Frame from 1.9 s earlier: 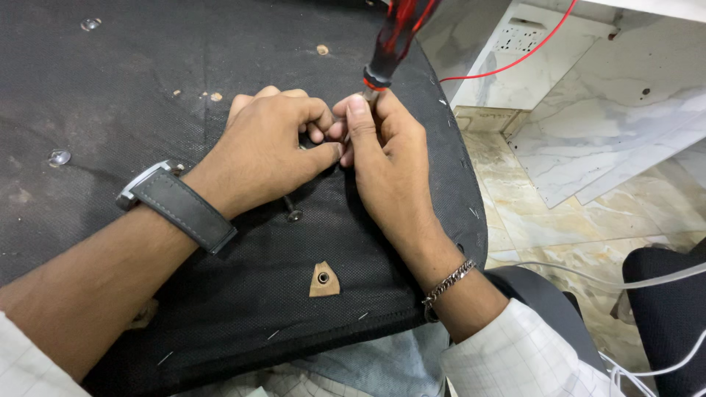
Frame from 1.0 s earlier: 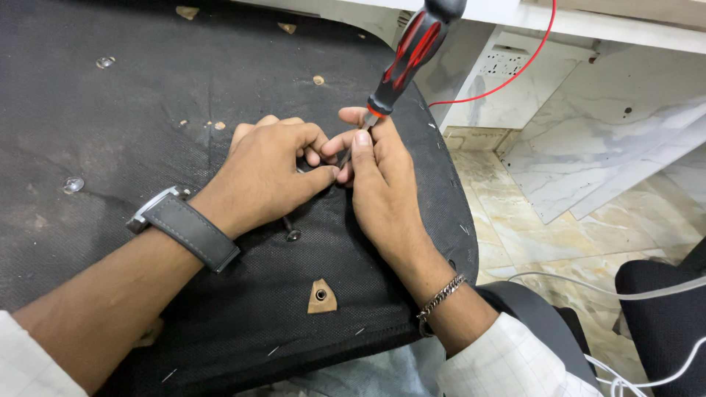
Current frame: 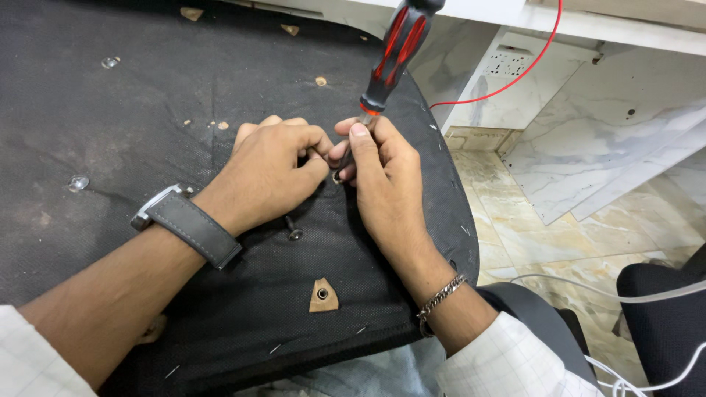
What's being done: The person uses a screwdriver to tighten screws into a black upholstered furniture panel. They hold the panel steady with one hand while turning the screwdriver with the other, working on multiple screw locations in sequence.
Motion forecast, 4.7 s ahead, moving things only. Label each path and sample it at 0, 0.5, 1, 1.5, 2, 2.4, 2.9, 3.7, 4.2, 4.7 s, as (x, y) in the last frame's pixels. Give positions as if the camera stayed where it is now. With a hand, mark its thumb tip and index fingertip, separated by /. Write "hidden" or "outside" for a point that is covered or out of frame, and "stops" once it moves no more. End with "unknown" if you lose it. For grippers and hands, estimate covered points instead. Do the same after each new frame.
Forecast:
red and black screwdriver: (381, 86) (382, 92) (384, 88) (385, 93) (385, 88) (382, 91) (384, 94) (372, 90) (364, 82) (369, 95)
left hand: (323, 164)/(328, 159) (329, 171)/(328, 159) (318, 158)/(326, 112) (316, 167)/(335, 136) (316, 160)/(335, 126) (326, 156)/(338, 127) (315, 162)/(337, 134) (322, 167)/(339, 142) (324, 163)/(339, 122) (332, 157)/(337, 122)
right hand: (357, 128)/(338, 132) (360, 127)/(340, 131) (359, 127)/(339, 132) (362, 128)/(341, 133) (364, 136)/(342, 132) (361, 135)/(341, 133) (360, 134)/(342, 134) (342, 137)/(342, 146) (345, 136)/(331, 132) (341, 143)/(338, 144)

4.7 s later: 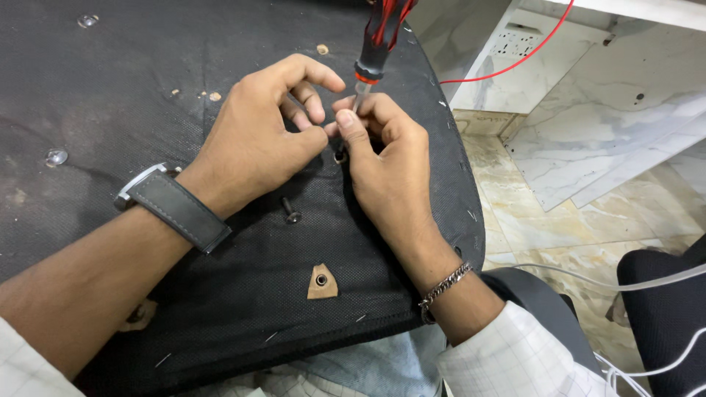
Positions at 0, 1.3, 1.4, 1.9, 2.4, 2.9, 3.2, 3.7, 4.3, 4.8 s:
red and black screwdriver: (373, 58) (377, 62) (378, 63) (380, 39) (390, 55) (394, 50) (393, 54) (390, 59) (381, 68) (369, 107)
left hand: (331, 128)/(336, 88) (327, 121)/(326, 108) (329, 120)/(326, 99) (328, 112)/(328, 97) (326, 116)/(327, 101) (291, 115)/(315, 55) (322, 109)/(327, 86) (321, 113)/(315, 52) (338, 138)/(345, 98) (344, 191)/(343, 152)
right hand: (340, 113)/(337, 114) (334, 106)/(329, 112) (343, 105)/(329, 107) (344, 106)/(331, 89) (353, 100)/(339, 101) (363, 94)/(336, 96) (362, 93)/(337, 98) (364, 95)/(339, 91) (341, 100)/(359, 114) (351, 162)/(353, 165)

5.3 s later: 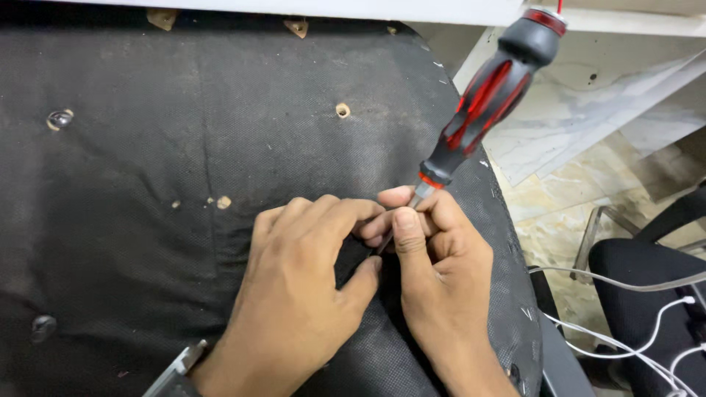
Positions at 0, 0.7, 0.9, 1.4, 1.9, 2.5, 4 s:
red and black screwdriver: (450, 152) (396, 112) (396, 94) (392, 55) (401, 61) (385, 66) (400, 65)
left hand: (377, 263)/(372, 226) (356, 217)/(350, 191) (358, 198)/(346, 184) (341, 165)/(330, 149) (363, 167)/(337, 157) (356, 160)/(332, 154) (354, 169)/(343, 152)
right hand: (401, 215)/(388, 203) (371, 165)/(363, 177) (359, 143)/(371, 148) (370, 104)/(361, 103) (382, 108)/(364, 112) (366, 112)/(363, 123) (385, 103)/(360, 113)

